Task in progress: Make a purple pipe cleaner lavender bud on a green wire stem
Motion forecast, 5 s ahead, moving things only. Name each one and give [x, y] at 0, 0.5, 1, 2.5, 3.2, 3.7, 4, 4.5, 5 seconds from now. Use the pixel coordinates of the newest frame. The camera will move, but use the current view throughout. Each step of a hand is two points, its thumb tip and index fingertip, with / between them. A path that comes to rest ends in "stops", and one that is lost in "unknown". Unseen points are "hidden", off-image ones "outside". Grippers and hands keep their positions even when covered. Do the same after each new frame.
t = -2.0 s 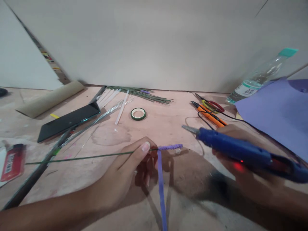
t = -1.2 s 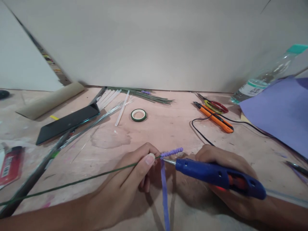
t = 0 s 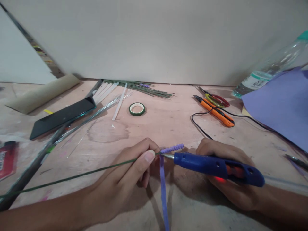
blue hot glue gun: [217, 167] [217, 166] [218, 167] [217, 168] [217, 170] [216, 170] [216, 171] [213, 169] [235, 150]
green wire stem with purple lavender bud: [160, 152] [161, 152] [161, 151] [161, 150] [160, 150] [160, 150] [160, 150] [161, 150] [154, 143]
left hand: [153, 150]/[160, 168] [151, 150]/[159, 167] [150, 151]/[158, 165] [150, 149]/[158, 163] [152, 148]/[158, 166] [149, 148]/[157, 166] [149, 147]/[157, 166] [149, 146]/[158, 161] [144, 137]/[152, 156]
right hand: [199, 170]/[203, 173] [203, 174]/[203, 172] [202, 175]/[204, 173] [202, 177]/[205, 174] [200, 177]/[205, 175] [202, 178]/[201, 176] [200, 178]/[202, 175] [198, 178]/[199, 173] [218, 155]/[213, 149]

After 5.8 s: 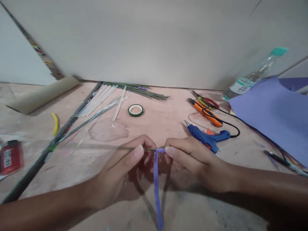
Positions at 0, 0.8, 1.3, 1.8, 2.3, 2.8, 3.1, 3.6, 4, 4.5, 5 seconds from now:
green wire stem with purple lavender bud: [157, 151] [161, 143] [161, 143] [161, 144] [160, 145] [161, 150] stops
left hand: [146, 146]/[157, 163] [162, 159]/[160, 158] [163, 159]/[159, 158] [165, 159]/[161, 158] [161, 151]/[161, 163] [155, 142]/[160, 168] [155, 142]/[160, 170] [165, 165]/[164, 177] [165, 162]/[166, 174] [155, 141]/[161, 171] [155, 141]/[159, 171]
right hand: [162, 149]/[173, 168] [167, 142]/[171, 159] [168, 145]/[170, 159] [167, 146]/[170, 157] [166, 149]/[170, 158] [166, 147]/[169, 166] [165, 148]/[170, 165] [166, 148]/[168, 162] [166, 149]/[168, 160] [164, 152]/[168, 162] [165, 147]/[169, 165]

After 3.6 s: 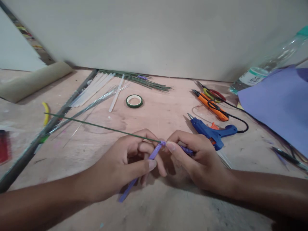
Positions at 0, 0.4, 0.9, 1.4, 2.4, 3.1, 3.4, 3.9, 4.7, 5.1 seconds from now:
left hand: [164, 162]/[162, 174] [165, 159]/[165, 171] [153, 135]/[160, 168] [153, 135]/[157, 167] [161, 149]/[164, 173] [156, 137]/[161, 164] [158, 137]/[163, 169] [166, 155]/[160, 170] [172, 159]/[160, 162] [160, 140]/[159, 166]
right hand: [165, 143]/[168, 158] [165, 144]/[167, 156] [164, 148]/[168, 158] [164, 142]/[168, 161] [164, 145]/[167, 156] [164, 142]/[170, 163] [163, 145]/[169, 161] [161, 145]/[166, 159] [161, 148]/[166, 158] [163, 148]/[164, 158]

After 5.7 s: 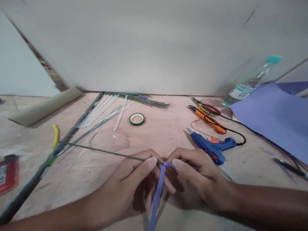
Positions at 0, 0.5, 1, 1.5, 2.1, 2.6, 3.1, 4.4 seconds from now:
green wire stem with purple lavender bud: [164, 164] [164, 163] [164, 164] [166, 164] [166, 166] [166, 173] [166, 175] [189, 161]
left hand: [163, 157]/[171, 183] [162, 158]/[168, 183] [166, 159]/[163, 182] [165, 163]/[168, 179] [175, 179]/[169, 190] [171, 172]/[168, 189] [173, 175]/[165, 194] [184, 220]/[160, 230]
right hand: [170, 162]/[169, 177] [169, 165]/[173, 175] [170, 169]/[174, 175] [169, 165]/[176, 183] [169, 170]/[173, 183] [170, 178]/[172, 190] [169, 184]/[169, 189] [189, 141]/[186, 136]

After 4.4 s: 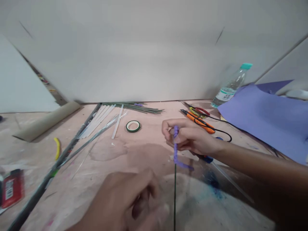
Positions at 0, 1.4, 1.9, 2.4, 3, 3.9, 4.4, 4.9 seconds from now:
blue hot glue gun: [208, 157] [208, 157] [208, 157] [208, 157] [208, 157] [208, 157] [208, 157] [194, 149]
green wire stem with purple lavender bud: [175, 160] [150, 180] [148, 178] [149, 173] [147, 155] [153, 158] [154, 162] [154, 162]
right hand: [175, 143]/[172, 140] [144, 136]/[144, 153] [135, 186]/[141, 183] [137, 173]/[143, 175] [147, 168]/[155, 170] [150, 169]/[159, 173] [203, 143]/[191, 134] [209, 147]/[198, 143]

